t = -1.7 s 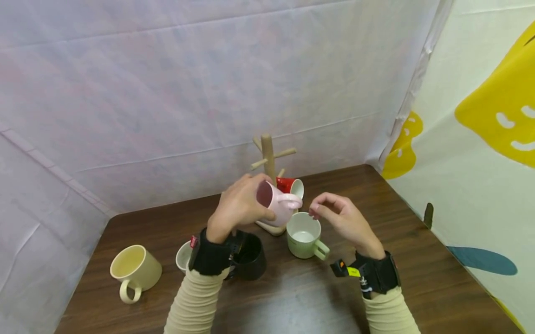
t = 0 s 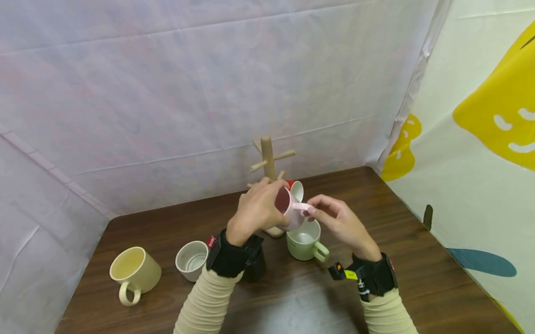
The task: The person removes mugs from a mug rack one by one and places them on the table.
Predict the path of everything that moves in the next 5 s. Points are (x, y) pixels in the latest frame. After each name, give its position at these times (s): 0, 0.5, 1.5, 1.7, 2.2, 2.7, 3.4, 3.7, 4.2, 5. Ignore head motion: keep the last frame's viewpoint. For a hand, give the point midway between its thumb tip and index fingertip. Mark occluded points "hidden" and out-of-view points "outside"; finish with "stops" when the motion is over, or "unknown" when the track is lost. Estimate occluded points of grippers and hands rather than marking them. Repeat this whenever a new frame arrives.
pink mug: (290, 209) (291, 209) (293, 211) (294, 210) (295, 212) (297, 211) (304, 207) (309, 206) (315, 205) (325, 204)
left hand: (286, 205) (287, 206) (289, 208) (290, 207) (291, 206) (297, 201) (294, 203) (289, 208) (284, 210) (274, 218)
right hand: (304, 210) (302, 211) (305, 213) (305, 212) (306, 211) (312, 204) (330, 197) (335, 196) (341, 195) (351, 194)

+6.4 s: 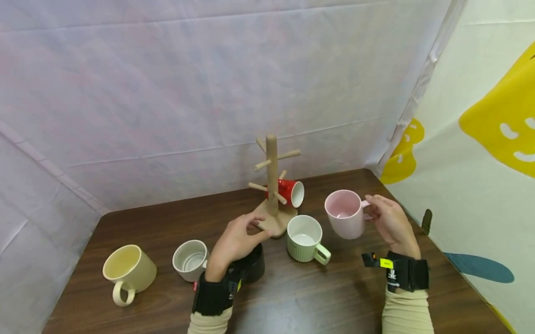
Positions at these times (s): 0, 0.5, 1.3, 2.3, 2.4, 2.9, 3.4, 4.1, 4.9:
pink mug: (345, 213) (345, 216) (344, 221) (341, 225) (341, 225) (340, 227) stops
right hand: (364, 201) (363, 202) (361, 205) (360, 212) (360, 212) (357, 212) (356, 213) stops

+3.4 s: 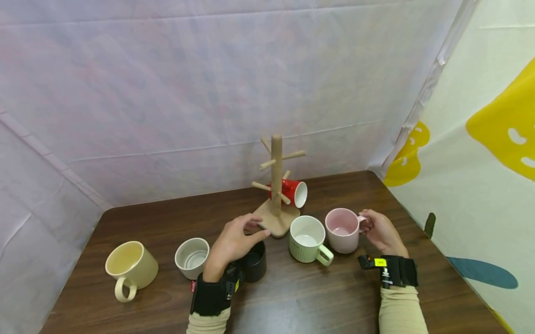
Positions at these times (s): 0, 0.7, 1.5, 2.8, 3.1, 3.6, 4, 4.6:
left hand: (265, 225) (263, 224) (262, 224) (261, 224) (260, 224) (261, 224) (266, 222) (281, 207)
right hand: (359, 215) (358, 217) (359, 218) (361, 221) (362, 223) (360, 222) (362, 218) (374, 208)

